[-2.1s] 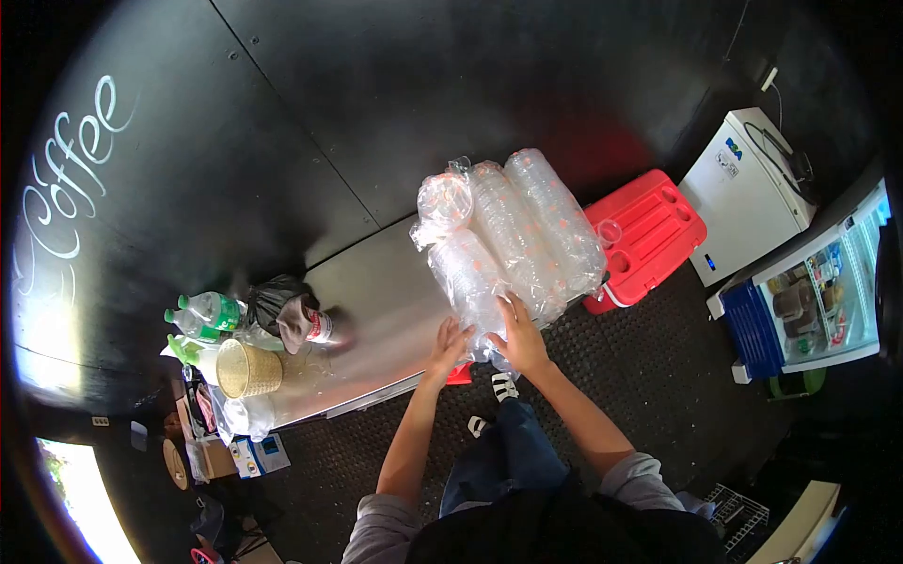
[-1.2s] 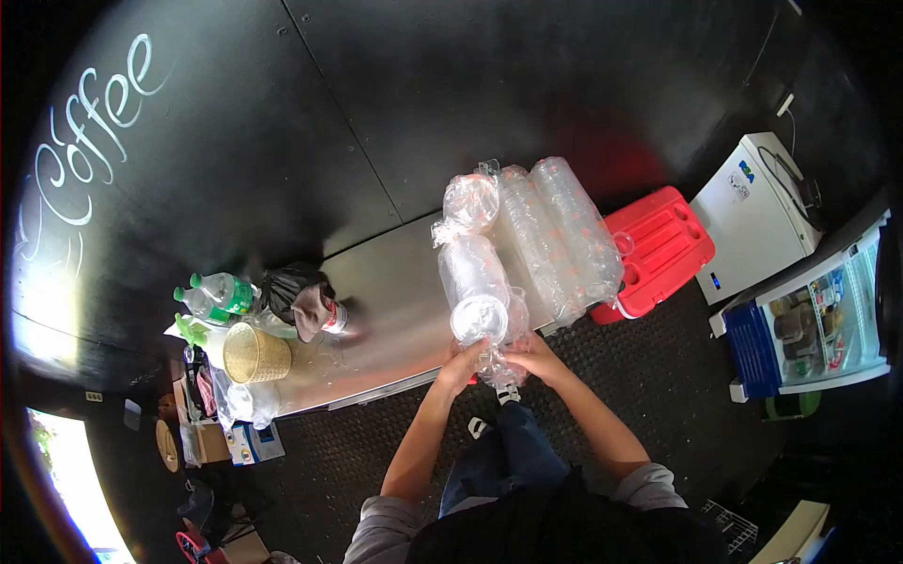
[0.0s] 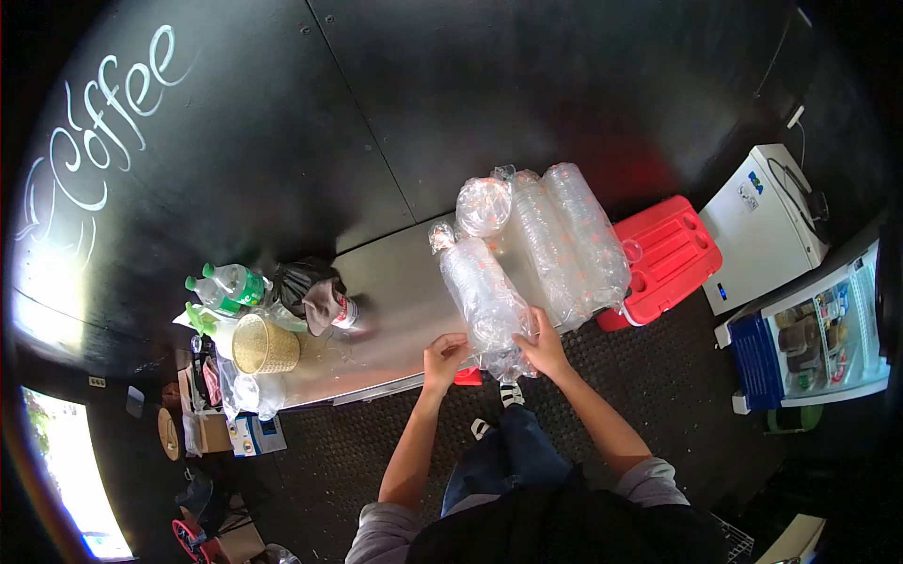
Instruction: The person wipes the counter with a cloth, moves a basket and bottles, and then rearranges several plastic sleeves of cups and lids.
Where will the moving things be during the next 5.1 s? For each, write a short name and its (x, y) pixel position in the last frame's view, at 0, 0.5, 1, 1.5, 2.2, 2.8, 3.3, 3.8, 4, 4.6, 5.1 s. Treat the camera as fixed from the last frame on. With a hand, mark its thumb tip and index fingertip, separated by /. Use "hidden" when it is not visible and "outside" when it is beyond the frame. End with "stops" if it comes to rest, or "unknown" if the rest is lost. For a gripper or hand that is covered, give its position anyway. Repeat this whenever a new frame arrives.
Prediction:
long clear plastic sleeve of lids with knotted end: (484, 293) (477, 284) (440, 287) (419, 288) (412, 285) (418, 294) (413, 289) (412, 286) (417, 287) (407, 276) (404, 268)
left hand: (467, 343)/(464, 335) (464, 333)/(457, 318) (439, 333)/(434, 332) (440, 324)/(438, 313) (420, 339)/(410, 325) (425, 333)/(418, 337) (429, 323)/(412, 314) (440, 319)/(419, 320) (443, 318)/(428, 327) (446, 308)/(441, 314) (435, 302)/(432, 315)
right hand: (513, 332)/(528, 304) (495, 324)/(509, 284) (466, 322)/(472, 285) (452, 316)/(456, 279) (441, 318)/(441, 287) (461, 315)/(465, 295) (447, 325)/(450, 307) (446, 326)/(452, 281) (459, 311)/(463, 287) (451, 339)/(448, 306) (455, 287)/(450, 274)

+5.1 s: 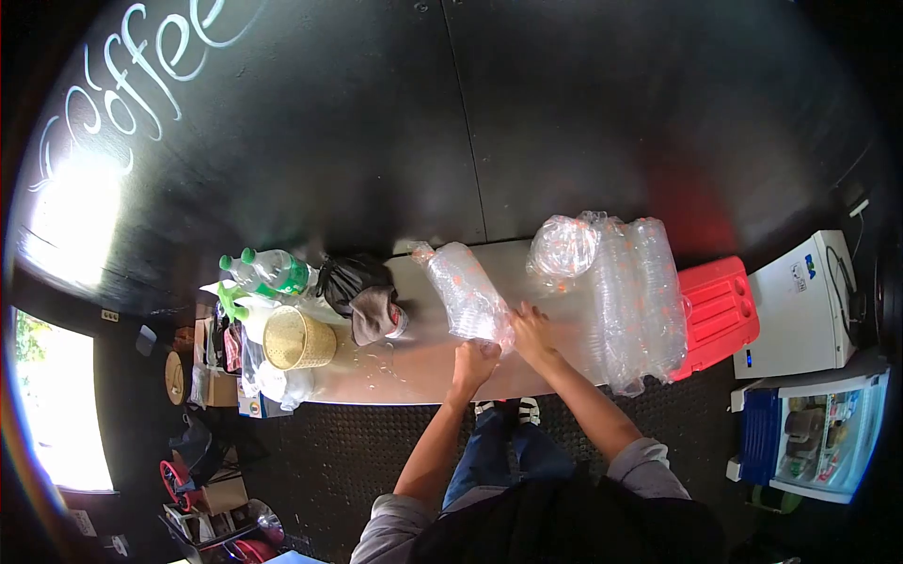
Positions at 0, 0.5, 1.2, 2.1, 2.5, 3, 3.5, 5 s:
long clear plastic sleeve of lids with knotted end: (468, 295) (463, 286) (451, 281) (451, 286) (474, 300) (546, 294) (558, 279) (568, 276)
short clear plastic sleeve of lids: (562, 250) (562, 250) (562, 250) (557, 254) (556, 321) (569, 365) (574, 364) (574, 356)
left hand: (496, 341)/(488, 350) (498, 339)/(494, 336) (471, 310)/(454, 298) (478, 315)/(476, 305) (502, 342)/(498, 326) (545, 345)/(541, 330) (553, 315)/(543, 291) (548, 307)/(534, 292)
right hand: (517, 326)/(515, 311) (483, 334)/(495, 283) (481, 312)/(496, 276) (547, 270)/(552, 221) (556, 345)/(555, 299) (576, 391)/(583, 348) (576, 393)/(586, 350) (578, 378)/(583, 330)

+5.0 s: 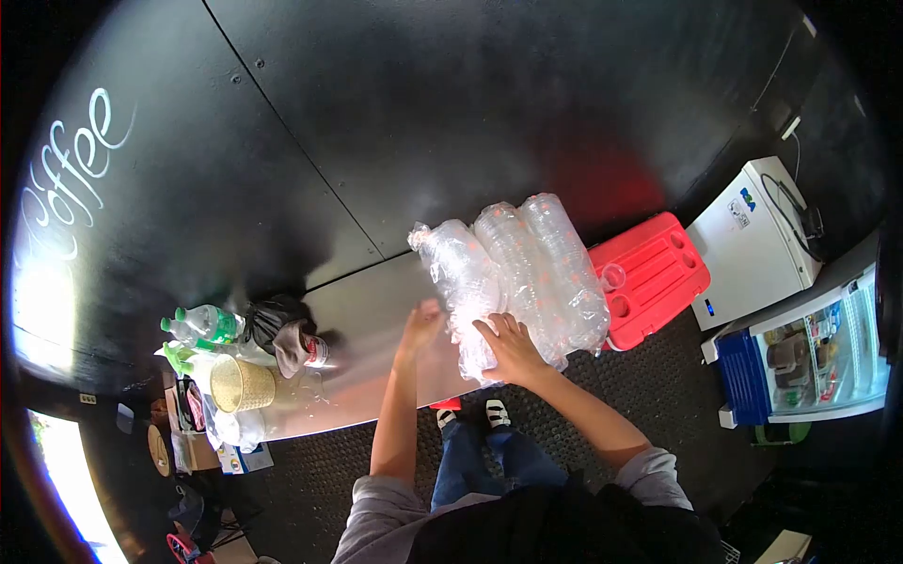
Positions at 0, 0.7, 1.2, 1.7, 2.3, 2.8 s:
short clear plastic sleeve of lids: (483, 348) (487, 356) (487, 356) (487, 356) (503, 358) (469, 371)
left hand: (450, 307)/(437, 295) (439, 280)/(424, 280) (457, 317)/(435, 304) (463, 344)/(441, 326) (495, 352)/(448, 335) (337, 388)/(307, 373)
right hand: (488, 369)/(477, 320) (485, 377)/(481, 322) (481, 386)/(484, 326) (492, 374)/(496, 316) (544, 298)/(569, 266) (346, 366)/(336, 335)

